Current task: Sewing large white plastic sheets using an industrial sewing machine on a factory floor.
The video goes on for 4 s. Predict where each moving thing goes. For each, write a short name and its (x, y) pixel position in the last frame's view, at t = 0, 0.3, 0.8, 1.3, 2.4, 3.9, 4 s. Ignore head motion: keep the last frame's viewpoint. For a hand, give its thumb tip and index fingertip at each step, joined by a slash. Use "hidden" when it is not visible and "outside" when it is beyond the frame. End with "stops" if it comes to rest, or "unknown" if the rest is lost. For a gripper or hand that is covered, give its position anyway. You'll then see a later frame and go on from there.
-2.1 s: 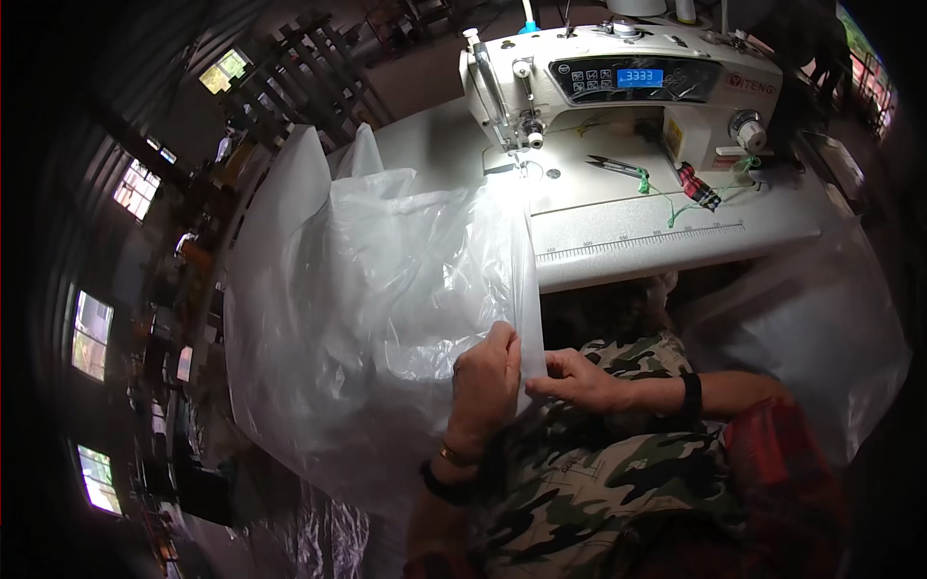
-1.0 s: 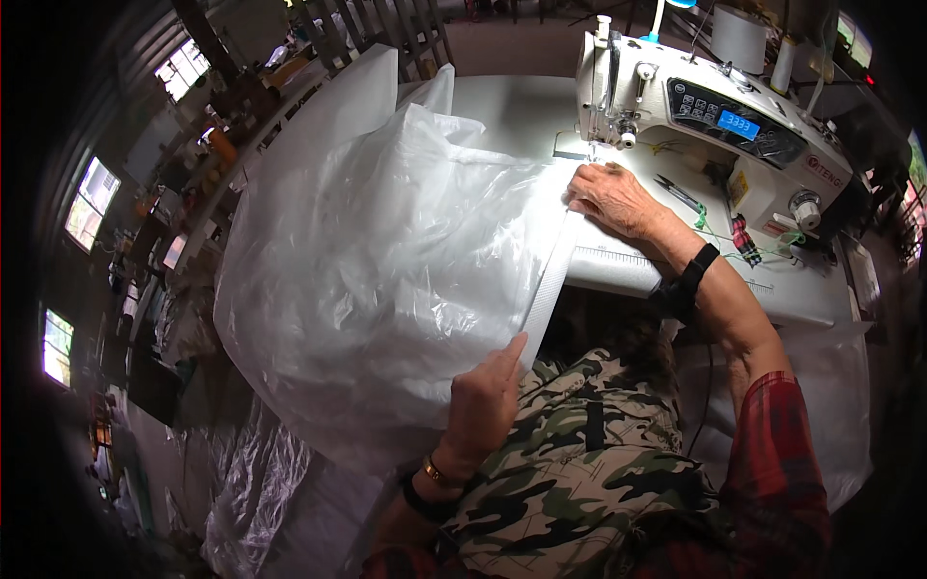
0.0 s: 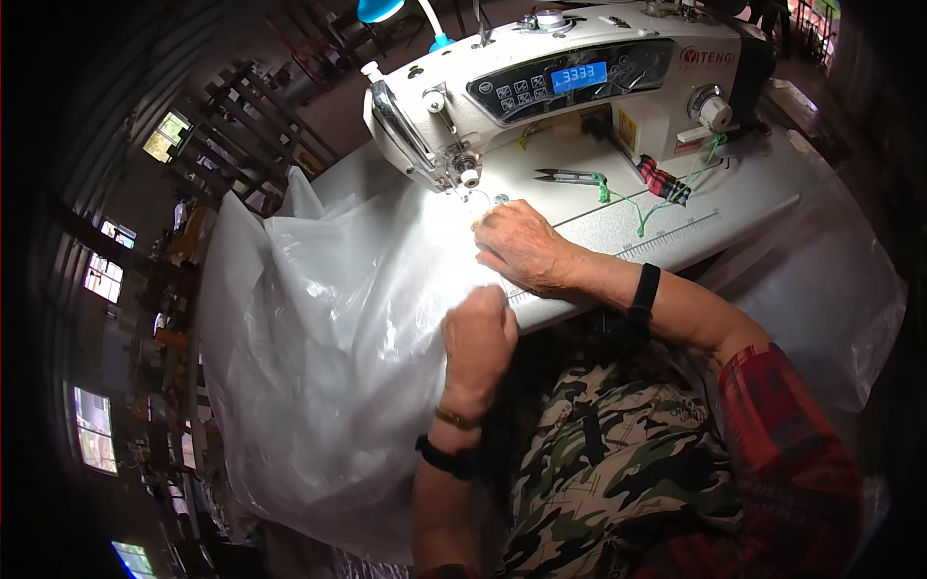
large white plastic bag with glossy translucent section: (326, 355) (322, 349) (326, 351) (334, 339) (338, 393) (353, 367) (354, 361)
left hand: (502, 307)/(499, 304) (476, 259)/(473, 254) (369, 326)/(347, 315) (374, 320)/(351, 310) (490, 419)/(484, 414) (525, 411)/(517, 386) (523, 407)/(516, 382)
right hand: (483, 260)/(488, 247) (484, 244)/(474, 236) (496, 338)/(506, 331) (462, 401)/(439, 391) (517, 468)/(524, 468) (486, 273)/(494, 245) (483, 273)/(491, 246)

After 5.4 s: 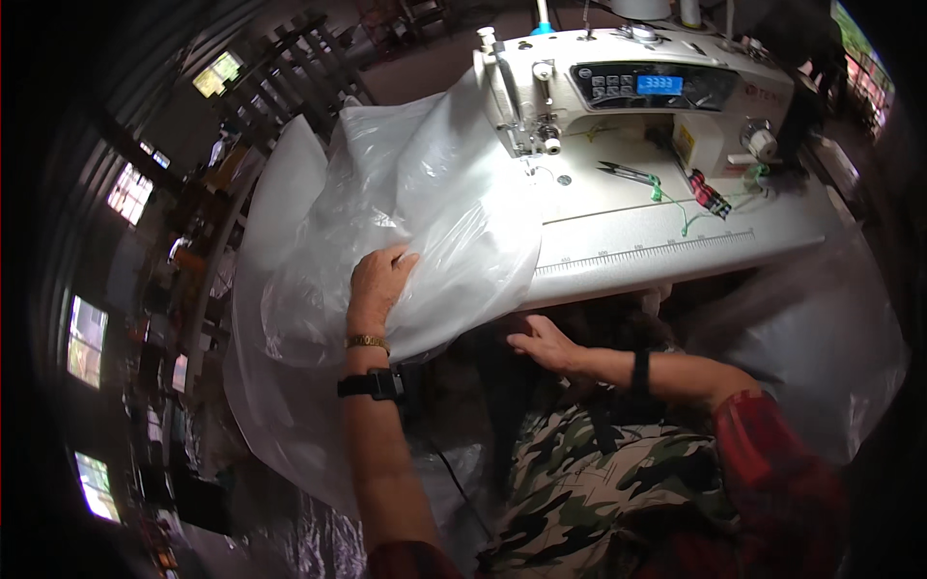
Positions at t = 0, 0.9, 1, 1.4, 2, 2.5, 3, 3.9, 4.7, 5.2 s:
large white plastic bag with glossy translucent section: (362, 268) (379, 286) (384, 278) (387, 293) (386, 313) (389, 307) (396, 273) (388, 241) (361, 269) (355, 264)
left hand: (415, 257)/(403, 257) (446, 275)/(434, 259) (499, 318)/(482, 302) (538, 376)/(530, 380) (544, 380)/(542, 378) (542, 394)/(540, 365) (556, 353)/(555, 333) (506, 227)/(500, 202) unknown
right hand: (505, 334)/(500, 332) (546, 415)/(562, 425) (548, 408)/(559, 418) (547, 403)/(549, 405) (552, 415)/(559, 407) (537, 260)/(543, 240) (534, 234)/(542, 216) (549, 212)/(541, 207) (432, 337)/(433, 324) (454, 350)/(459, 346)

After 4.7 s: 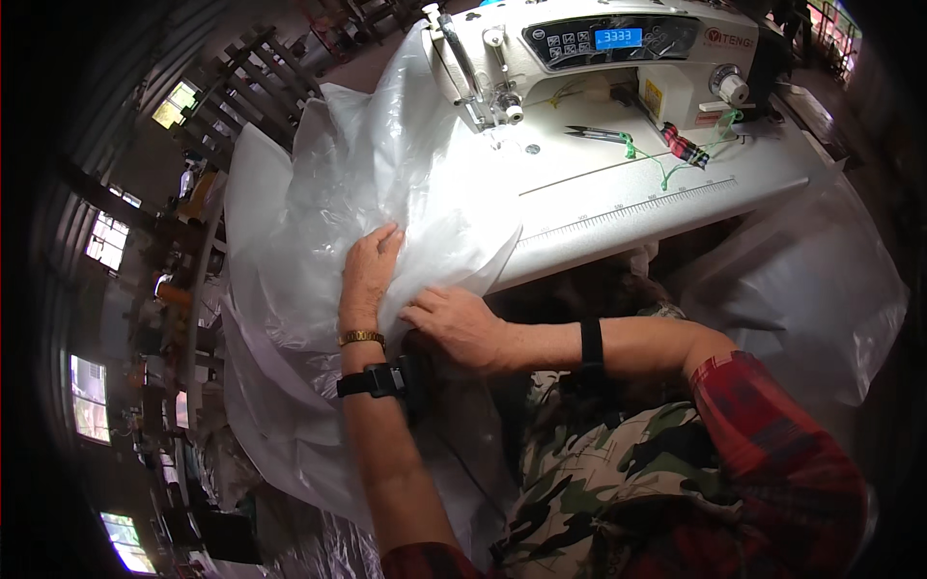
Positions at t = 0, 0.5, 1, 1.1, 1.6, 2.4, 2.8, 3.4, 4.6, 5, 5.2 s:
large white plastic bag with glossy translucent section: (333, 275) (329, 271) (345, 275) (343, 275) (369, 289) (388, 298) (384, 287) (375, 264) (347, 238) (335, 255) (330, 276)
black thread snips: (597, 135) (597, 135) (597, 135) (597, 135) (597, 135) (597, 135) (597, 135) (597, 135) (597, 135) (597, 135) (570, 140)
right hand: (416, 333)/(415, 320) (442, 342)/(447, 337) (552, 401)/(555, 392) (555, 388)/(557, 379) (560, 369)/(560, 361) (566, 386)/(568, 379) (540, 278)/(535, 262) (504, 207)/(509, 189) (537, 165)/(537, 163) (564, 152)/(575, 132) (572, 155)/(584, 133)

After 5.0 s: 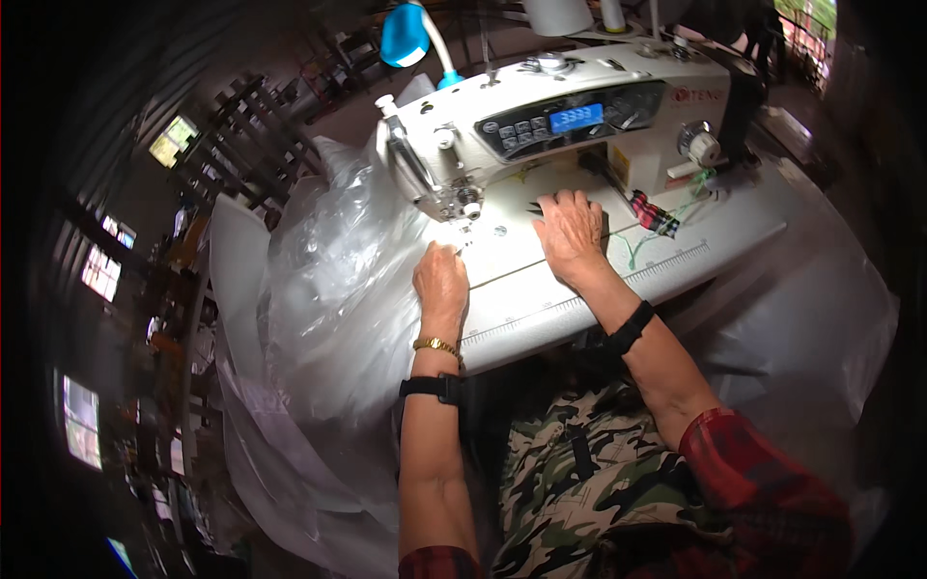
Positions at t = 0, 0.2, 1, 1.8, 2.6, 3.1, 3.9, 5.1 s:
large white plastic bag with glossy translucent section: (319, 333) (316, 350) (319, 338) (314, 339) (293, 402) (308, 416) (309, 395) (323, 458)
black thread snips: (542, 210) (539, 218) (481, 251) (463, 268) (569, 209) stops
left hand: (452, 258)/(453, 258) (441, 247)/(440, 248) (432, 268)/(430, 255) (427, 267)/(429, 258) (425, 337)/(417, 314) (386, 500)/(353, 519) (407, 552)/(390, 550) (200, 365)/(196, 351)
right hand: (535, 227)/(546, 204) (542, 229)/(554, 206) (484, 261)/(490, 240) (468, 269)/(478, 264) (429, 305)/(417, 280) (435, 321)/(424, 284) (351, 292)/(387, 234) (373, 365)/(371, 374)

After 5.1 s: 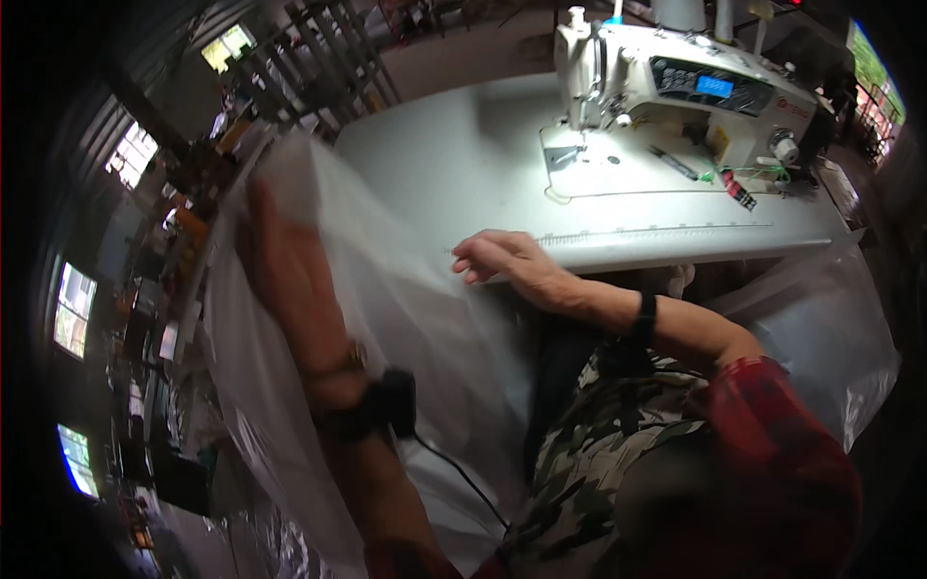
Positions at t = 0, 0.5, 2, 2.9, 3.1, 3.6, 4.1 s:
large white plastic bag with glossy translucent section: (377, 347) (340, 308) (447, 332) (510, 348) (547, 319) (584, 272) (626, 338)
left hand: (259, 203)/(255, 193) (201, 65)/(211, 69) (345, 63)/(312, 95) (277, 205)/(269, 215) (399, 175)/(396, 148) (680, 275)/(676, 270) (648, 291)/(647, 283)
right hand: (468, 248)/(453, 264) (484, 410)/(487, 389) (562, 437)/(573, 411) (718, 292)/(723, 297) (692, 283)/(702, 290) (667, 355)/(660, 332) (780, 287)/(779, 278)

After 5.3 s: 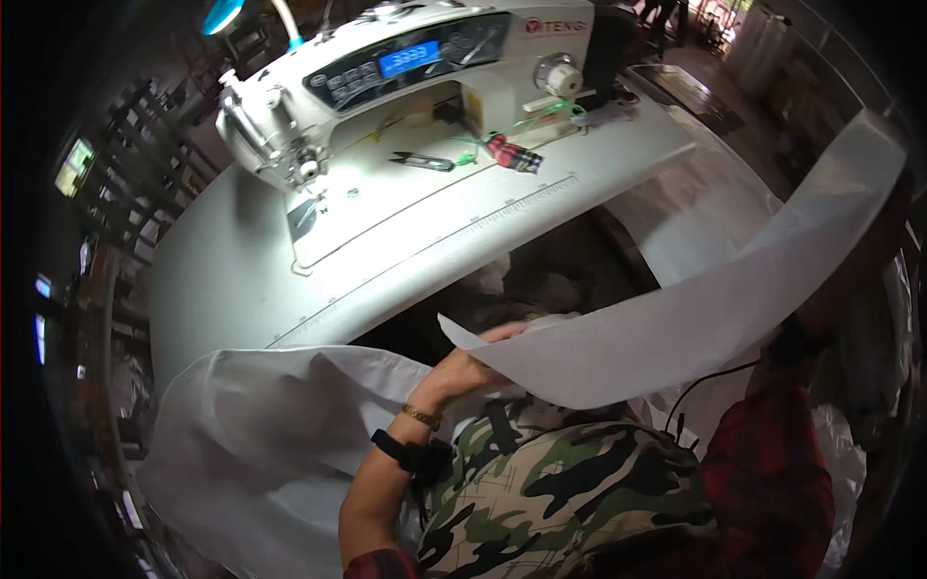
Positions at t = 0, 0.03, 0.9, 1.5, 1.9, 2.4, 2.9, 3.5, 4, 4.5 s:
large white plastic bag with glossy translucent section: (275, 449) (273, 456) (209, 538) (304, 520) (282, 545) (272, 562) (324, 551) (246, 458) (248, 471) (244, 482)
flat white plastic sheet: (710, 311) (698, 307) (443, 294) (361, 344) (313, 389) (305, 397) (386, 385) (436, 337) (435, 332) (450, 321)
left hand: (509, 370)/(504, 335) (505, 372)/(507, 346) (190, 440)/(187, 409) (127, 456)/(116, 440) (115, 497)/(103, 482) (139, 514)/(129, 500) (306, 417)/(305, 398) (342, 276)/(344, 275) stops
right hand: (902, 172)/(899, 153) (896, 172)/(893, 147) (613, 119)/(625, 88) (392, 302)/(355, 252) (348, 328)/(350, 279) (295, 345)/(302, 299) (311, 367)/(292, 345) (358, 252)/(353, 230) (355, 231)/(361, 225) (384, 229)/(392, 231)

